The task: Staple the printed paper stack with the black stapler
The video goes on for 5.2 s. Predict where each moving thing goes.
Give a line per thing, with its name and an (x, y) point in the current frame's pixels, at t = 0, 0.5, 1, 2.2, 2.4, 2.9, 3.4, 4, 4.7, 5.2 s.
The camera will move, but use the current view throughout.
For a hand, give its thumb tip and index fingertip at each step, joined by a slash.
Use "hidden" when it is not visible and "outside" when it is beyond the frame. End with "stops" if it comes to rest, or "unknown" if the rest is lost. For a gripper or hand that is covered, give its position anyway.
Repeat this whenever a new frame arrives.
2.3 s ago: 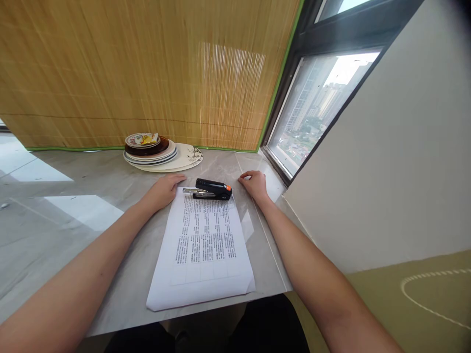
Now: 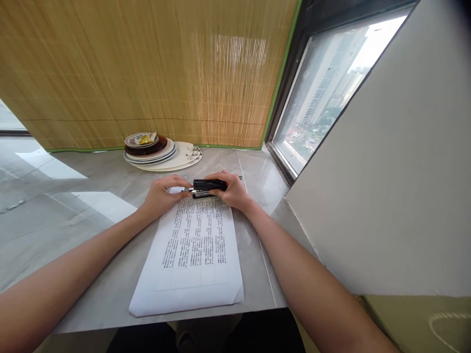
black stapler: (209, 187) (208, 190) (210, 187) (218, 175) (224, 171) (220, 174) (225, 181) (229, 200) (219, 200) (216, 202)
left hand: (193, 193)/(192, 186) (195, 199)/(195, 189) (196, 197)/(194, 188) (189, 195)/(182, 194) (207, 228)/(211, 228) (213, 250)/(225, 226) (210, 249)/(218, 221) (209, 246)/(219, 221) (210, 251)/(221, 224) (210, 251)/(220, 224)
right hand: (211, 191)/(205, 180) (207, 194)/(204, 183) (208, 192)/(207, 180) (218, 179)/(220, 167) (226, 171)/(230, 161) (221, 177)/(225, 166) (229, 186)/(230, 174) (238, 209)/(234, 196) (219, 211)/(210, 202) (217, 213)/(207, 204)

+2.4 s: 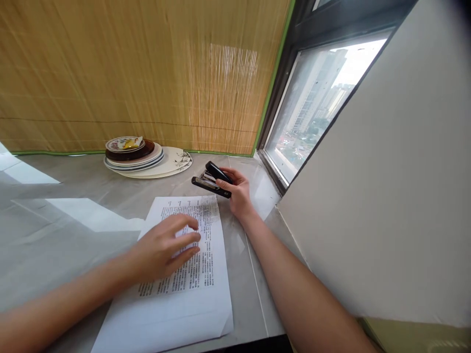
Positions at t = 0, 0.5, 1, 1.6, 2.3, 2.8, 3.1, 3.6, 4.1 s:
black stapler: (213, 180) (210, 184) (218, 192) (222, 213) (212, 215) (209, 217) (210, 219) (209, 218) (226, 213)
left hand: (193, 245)/(198, 244) (200, 270)/(213, 241) (197, 267)/(207, 235) (195, 265)/(207, 235) (196, 271)/(209, 239) stops
right hand: (216, 181)/(220, 169) (211, 186)/(215, 174) (218, 196)/(220, 183) (228, 222)/(225, 207) (208, 225)/(198, 214) (205, 227)/(194, 216) (202, 230)/(194, 220) (202, 229)/(192, 219) (231, 215)/(221, 208)

